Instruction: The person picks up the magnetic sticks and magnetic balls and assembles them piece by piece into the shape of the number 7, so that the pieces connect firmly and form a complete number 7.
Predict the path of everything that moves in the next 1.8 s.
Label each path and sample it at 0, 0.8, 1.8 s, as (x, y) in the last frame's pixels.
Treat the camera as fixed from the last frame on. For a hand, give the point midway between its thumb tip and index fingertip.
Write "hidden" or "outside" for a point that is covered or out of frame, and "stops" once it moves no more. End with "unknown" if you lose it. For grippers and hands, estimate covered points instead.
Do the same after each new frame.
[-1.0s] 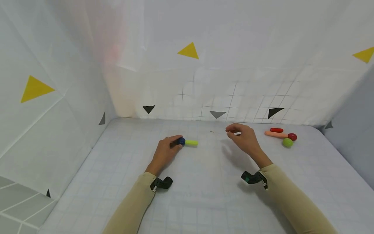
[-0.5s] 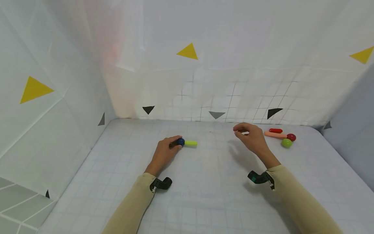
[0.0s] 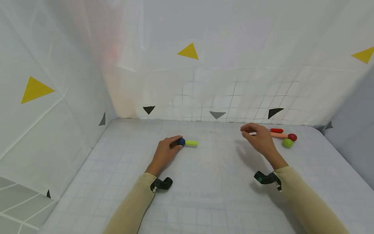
right hand: (246, 131) (255, 131) (268, 131)

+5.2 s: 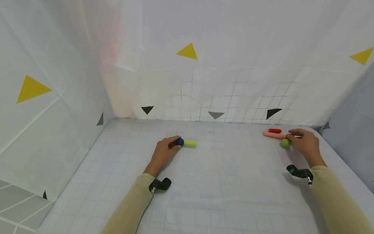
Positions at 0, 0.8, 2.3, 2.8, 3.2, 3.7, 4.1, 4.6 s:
red magnetic ball: (289, 136) hidden (292, 133) (291, 131) (290, 129) (285, 127) (283, 127) (279, 127)
right hand: (295, 134) (293, 134) (295, 132) (295, 130) (292, 127) (289, 125) (287, 124) (283, 124)

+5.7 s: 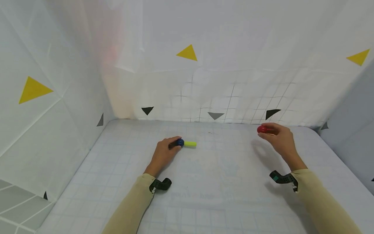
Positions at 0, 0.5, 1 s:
red magnetic ball: (262, 129) (257, 131) (251, 133)
right hand: (264, 129) (260, 130) (254, 133)

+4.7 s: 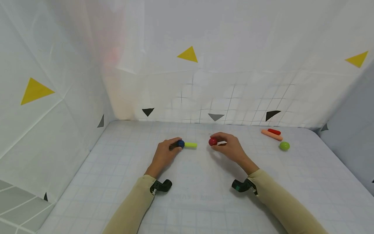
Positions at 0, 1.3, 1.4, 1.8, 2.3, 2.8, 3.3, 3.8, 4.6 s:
red magnetic ball: (213, 142) (205, 145) stops
right hand: (215, 142) (207, 146) (206, 146) (205, 146) (205, 146) (205, 146) (212, 143) (219, 142) (233, 136)

